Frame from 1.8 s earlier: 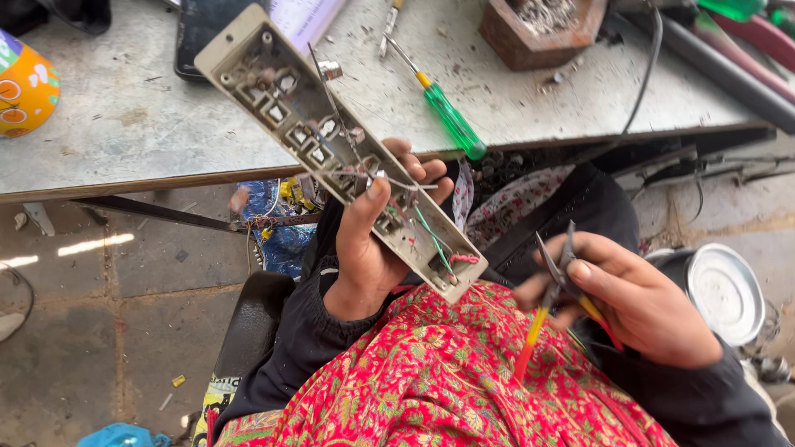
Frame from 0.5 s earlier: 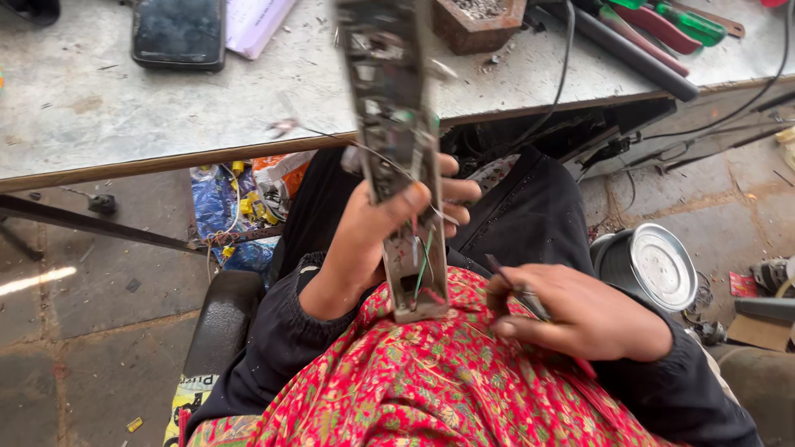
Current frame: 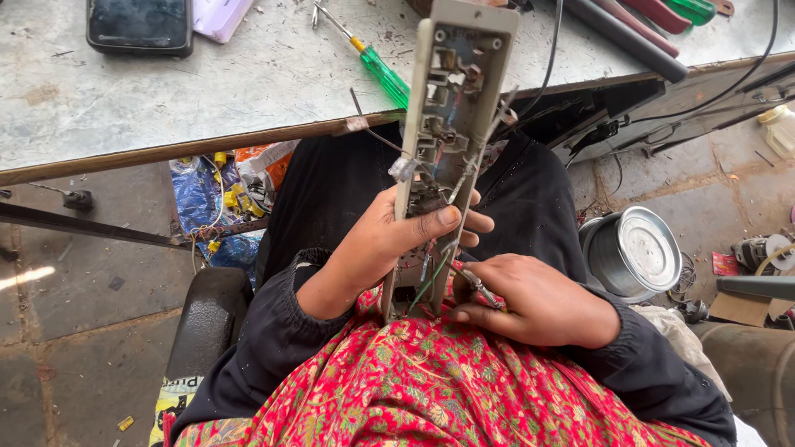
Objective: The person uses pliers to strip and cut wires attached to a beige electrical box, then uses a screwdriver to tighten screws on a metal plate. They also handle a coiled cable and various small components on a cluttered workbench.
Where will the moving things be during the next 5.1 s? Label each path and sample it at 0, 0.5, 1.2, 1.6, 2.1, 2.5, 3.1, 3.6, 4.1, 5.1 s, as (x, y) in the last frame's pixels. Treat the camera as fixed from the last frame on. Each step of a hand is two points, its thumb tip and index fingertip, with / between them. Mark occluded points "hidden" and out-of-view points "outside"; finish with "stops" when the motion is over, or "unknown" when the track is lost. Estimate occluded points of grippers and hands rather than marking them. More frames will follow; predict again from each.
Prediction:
beige power strip casing with wires and metal contacts: (443, 159) (458, 171) (448, 169) (434, 167) (418, 162) (447, 184) (469, 192) (438, 172) (458, 185) (463, 188)
pliers with red and yellow handles: (483, 292) (471, 277) (478, 294) (504, 295) (583, 311) (496, 310) (479, 306) (511, 322) (506, 309) (492, 282)
left hand: (450, 214)/(469, 197) (461, 219)/(478, 215) (456, 212)/(474, 208) (444, 214)/(468, 208) (431, 223)/(464, 210) (461, 245)/(475, 221) (472, 248)/(484, 236) (452, 211)/(472, 211) (464, 218)/(465, 191) (462, 211)/(472, 208)
right hand: (462, 320)/(459, 284) (453, 305)/(450, 293) (476, 321)/(439, 280) (514, 323)/(454, 285) (582, 340)/(510, 276) (501, 342)/(461, 286) (493, 342)/(460, 327) (518, 357)/(482, 303) (503, 340)/(483, 288) (496, 307)/(484, 260)

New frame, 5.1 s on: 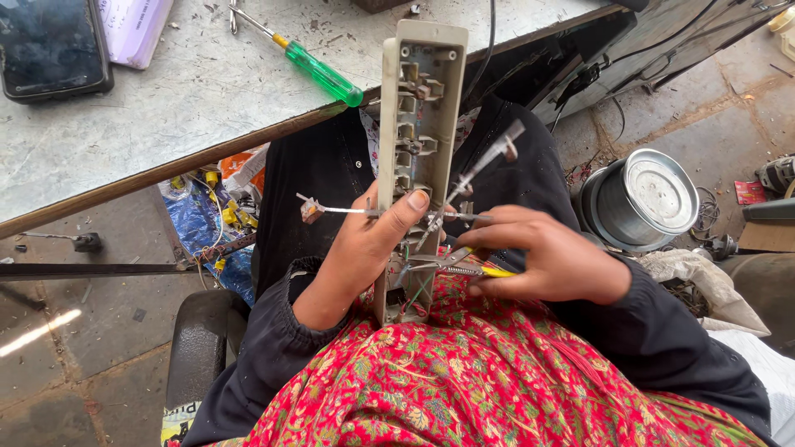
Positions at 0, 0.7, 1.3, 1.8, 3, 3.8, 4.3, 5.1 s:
beige power strip casing with wires and metal contacts: (416, 174) (414, 179) (424, 186) (413, 184) (414, 191) (417, 182) (417, 183) (410, 183)
pliers with red and yellow handles: (470, 266) (453, 269) (447, 271) (452, 262) (449, 268) (464, 266) stops
left hand: (416, 199)/(433, 192) (409, 188)/(438, 185) (420, 192)/(441, 208) (413, 193)/(432, 203) (415, 198)/(437, 189) (421, 196)/(432, 194) (420, 194)/(435, 196) (416, 191)/(437, 185)
right hand: (477, 292)/(459, 244) (455, 304)/(450, 288) (449, 307)/(442, 280) (450, 292)/(440, 279) (456, 298)/(437, 288) (465, 285)/(464, 237) (452, 298)/(447, 291) (452, 302)/(449, 289)

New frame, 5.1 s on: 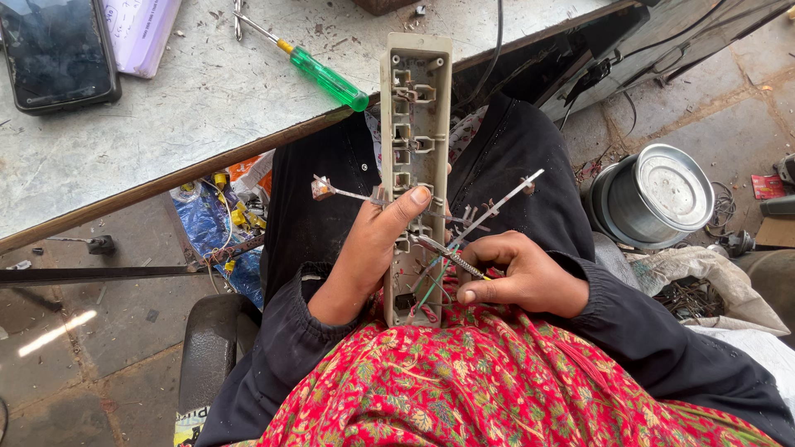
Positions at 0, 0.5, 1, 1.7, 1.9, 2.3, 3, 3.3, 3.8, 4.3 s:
beige power strip casing with wires and metal contacts: (415, 181) (410, 179) (414, 169) (410, 162) (394, 155) (391, 155) (422, 158) (432, 162) (433, 165) (421, 159)
pliers with red and yellow handles: (465, 264) (473, 262) (478, 255) (475, 252) (484, 254) (483, 275) (462, 260) (480, 262) (494, 262) (471, 268)
left hand: (422, 189)/(443, 182) (415, 188)/(435, 170) (433, 232)/(440, 173) (424, 220)/(441, 165) (416, 208)/(424, 157) (419, 203)/(429, 179) (399, 186)/(443, 199) (452, 255)/(451, 199) (444, 256)/(440, 186) (436, 241)/(427, 182)
right hand: (460, 300)/(456, 287) (478, 294)/(455, 271) (482, 287)/(459, 274) (481, 279)/(463, 281) (480, 284)/(472, 254) (483, 307)/(471, 257) (459, 286)/(454, 289) (486, 291)/(464, 278) (498, 252)/(473, 275) (503, 345)/(464, 251)

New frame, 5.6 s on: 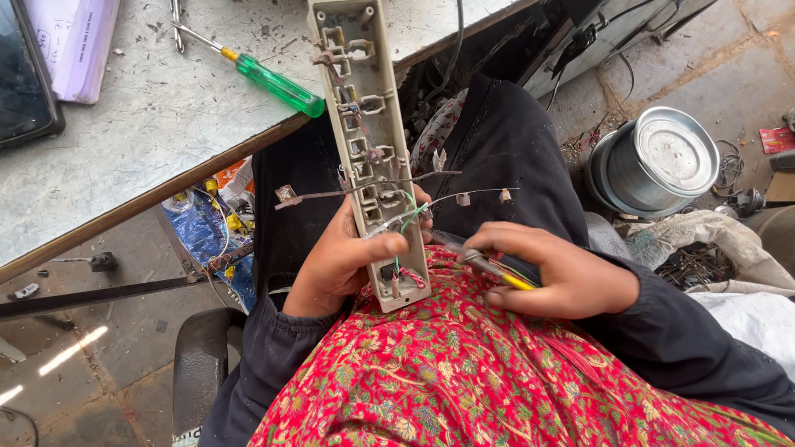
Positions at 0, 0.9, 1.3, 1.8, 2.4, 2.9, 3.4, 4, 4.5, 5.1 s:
beige power strip casing with wires and metal contacts: (375, 151) (338, 142) (341, 145) (386, 153) (389, 153) (388, 153) (385, 153) (406, 145) (415, 152) (376, 140)
pliers with red and yellow handles: (492, 267) (451, 314) (481, 307) (474, 261) (479, 262) (487, 260) (489, 263) (463, 257) (461, 255) (467, 264)
left hand: (401, 244)/(416, 193) (371, 203)/(389, 162) (347, 213)/(388, 163) (423, 272)/(414, 184) (422, 271)/(407, 175) (401, 254)/(403, 174) (389, 236)/(401, 177) (422, 252)/(414, 183) (420, 251)/(420, 178) (413, 251)/(404, 175)
right hand: (491, 302)/(466, 258) (471, 322)/(411, 279) (491, 324)/(440, 279) (481, 298)/(450, 249) (488, 296)/(451, 261) (498, 294)/(457, 266) (497, 297)/(456, 265) (473, 280)/(435, 275) (457, 278)/(436, 275) (527, 313)/(439, 294)

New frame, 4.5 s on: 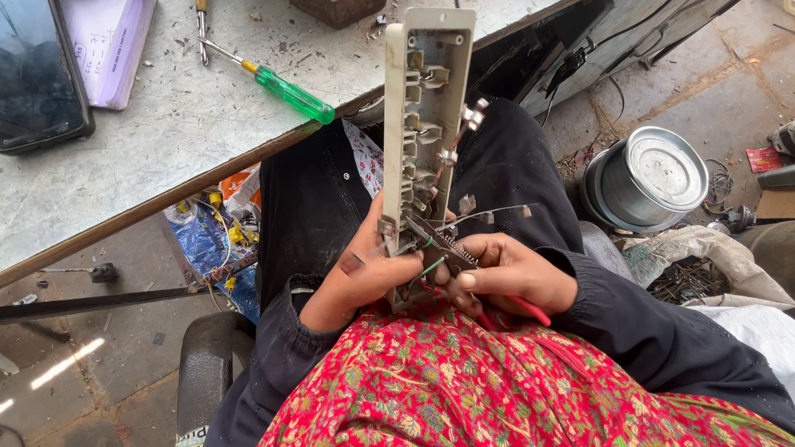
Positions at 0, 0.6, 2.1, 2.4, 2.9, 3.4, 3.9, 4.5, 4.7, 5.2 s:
beige power strip casing with wires and metal contacts: (419, 161) (381, 150) (415, 172) (421, 170) (439, 170) (440, 174) (423, 175) (429, 170) (425, 177) (432, 179)
pliers with red and yellow handles: (465, 260) (471, 267) (470, 257) (471, 262) (463, 256) (463, 256) (472, 270) (469, 254) (472, 262) (485, 245)
left hand: (425, 257)/(423, 186) (418, 256)/(408, 183) (436, 250)/(406, 184) (429, 253)/(411, 179) (421, 266)/(407, 190) (427, 257)/(426, 189) (418, 251)/(412, 186) (425, 246)/(417, 181) (433, 239)/(415, 186) (431, 257)/(420, 186)
right hand: (462, 282)/(441, 280) (532, 311)/(445, 298) (478, 272)/(464, 239) (483, 279)/(463, 237) (469, 280)/(448, 271) (465, 275)/(448, 271) (480, 303)/(453, 257) (470, 282)/(453, 275) (474, 285)/(473, 255) (509, 254)/(496, 221)

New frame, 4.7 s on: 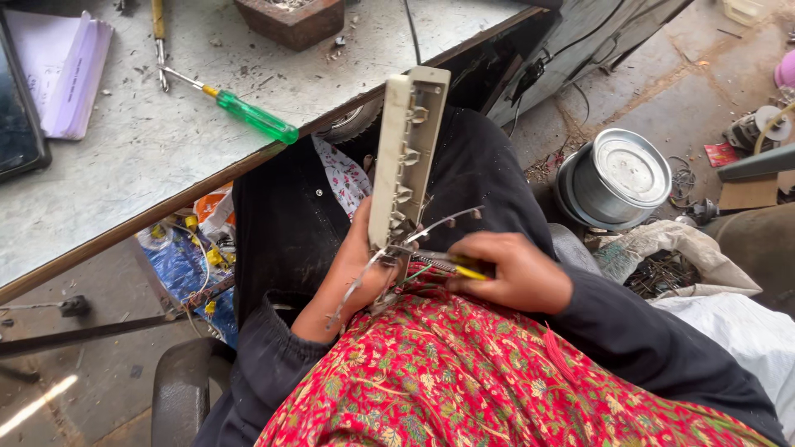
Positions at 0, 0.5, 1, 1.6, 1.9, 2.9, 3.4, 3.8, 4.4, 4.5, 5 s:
beige power strip casing with wires and metal contacts: (401, 186) (408, 188) (416, 187) (422, 186) (417, 186) (366, 174) (390, 177) (405, 183) (398, 185) (399, 185) (373, 179)
pliers with red and yellow handles: (452, 267) (462, 250) (450, 270) (446, 273) (453, 277) (540, 227) (470, 269) (451, 275) (434, 280) (435, 280) (492, 287)
left hand: (412, 247)/(392, 196) (411, 265)/(397, 195) (419, 272)/(406, 199) (419, 271)/(403, 199) (417, 269)/(406, 200) (389, 242)/(370, 196) (402, 263)/(392, 201) (402, 266)/(397, 201) (400, 248)/(390, 202) (407, 258)/(395, 204) (385, 256)/(382, 205)
right hand: (455, 290)/(453, 261) (486, 257)/(472, 225) (464, 294)/(436, 287) (452, 315)/(440, 293) (467, 334)/(428, 285) (527, 251)/(529, 209) (467, 299)/(451, 258) (453, 316)/(431, 282) (429, 339)/(419, 268) (430, 337)/(421, 278) (500, 324)/(478, 274)

